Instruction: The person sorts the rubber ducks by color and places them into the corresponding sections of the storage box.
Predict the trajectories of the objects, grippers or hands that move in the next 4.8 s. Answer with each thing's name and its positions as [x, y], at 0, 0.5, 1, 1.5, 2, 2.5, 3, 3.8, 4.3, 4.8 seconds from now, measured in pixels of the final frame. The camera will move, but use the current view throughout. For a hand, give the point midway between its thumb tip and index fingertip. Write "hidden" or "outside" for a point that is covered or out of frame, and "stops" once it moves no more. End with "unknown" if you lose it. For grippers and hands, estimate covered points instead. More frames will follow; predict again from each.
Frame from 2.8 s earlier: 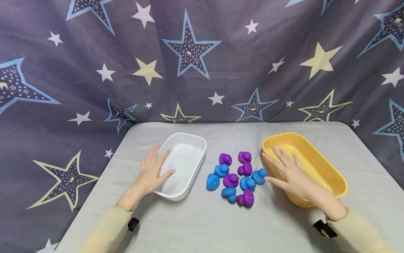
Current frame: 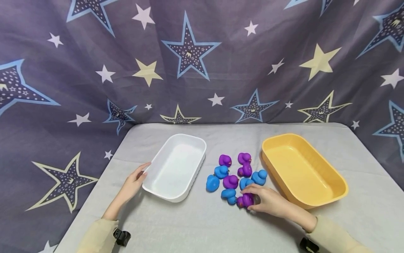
purple rubber duck: [246, 201] [246, 201] [244, 196] [236, 188] [229, 180] [220, 171] [211, 161] [197, 150] [194, 147] [192, 157]
right hand: [240, 200] [240, 200] [239, 194] [231, 187] [223, 179] [215, 169] [206, 159] [193, 149] [191, 145] [202, 144]

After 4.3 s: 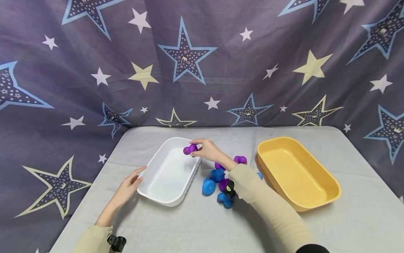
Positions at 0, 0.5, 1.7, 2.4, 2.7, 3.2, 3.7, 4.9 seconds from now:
purple rubber duck: [191, 150] [188, 160] stops
right hand: [187, 148] [198, 147] [225, 150] [233, 153] [234, 154] [234, 158] [235, 159] [232, 153]

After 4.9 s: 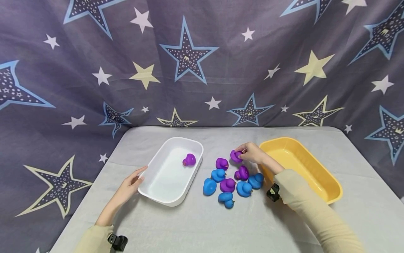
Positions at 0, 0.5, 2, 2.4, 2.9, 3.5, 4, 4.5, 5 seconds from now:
purple rubber duck: [237, 157] [232, 154] [218, 155] [212, 156] [204, 158] [195, 161] [186, 165] [183, 166] [181, 167]
right hand: [233, 153] [229, 152] [214, 152] [209, 154] [201, 156] [192, 158] [184, 163] [180, 164] [178, 164]

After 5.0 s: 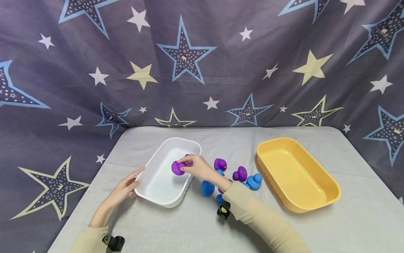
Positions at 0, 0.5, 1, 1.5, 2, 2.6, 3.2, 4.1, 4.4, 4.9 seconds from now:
purple rubber duck: [179, 168] [181, 177] stops
right hand: [176, 165] [179, 165] [191, 166] [201, 165] [211, 164] [225, 165] [231, 169] [233, 172] stops

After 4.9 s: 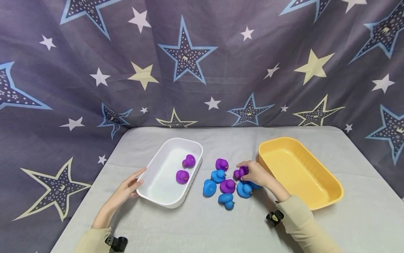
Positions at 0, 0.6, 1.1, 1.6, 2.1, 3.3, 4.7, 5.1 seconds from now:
purple rubber duck: [241, 173] [239, 169] [234, 168] [228, 167] [217, 170] [195, 173] [177, 182] [174, 184]
right hand: [235, 172] [232, 168] [228, 167] [221, 167] [210, 169] [189, 172] [171, 183] [169, 184]

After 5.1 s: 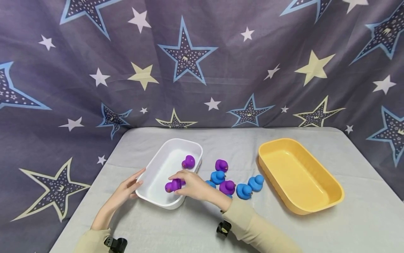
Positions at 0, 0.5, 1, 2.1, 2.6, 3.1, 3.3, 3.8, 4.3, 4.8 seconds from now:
right hand: [168, 185] [168, 186] [179, 181] [208, 176] [216, 178] [221, 181] [221, 182] [223, 183] stops

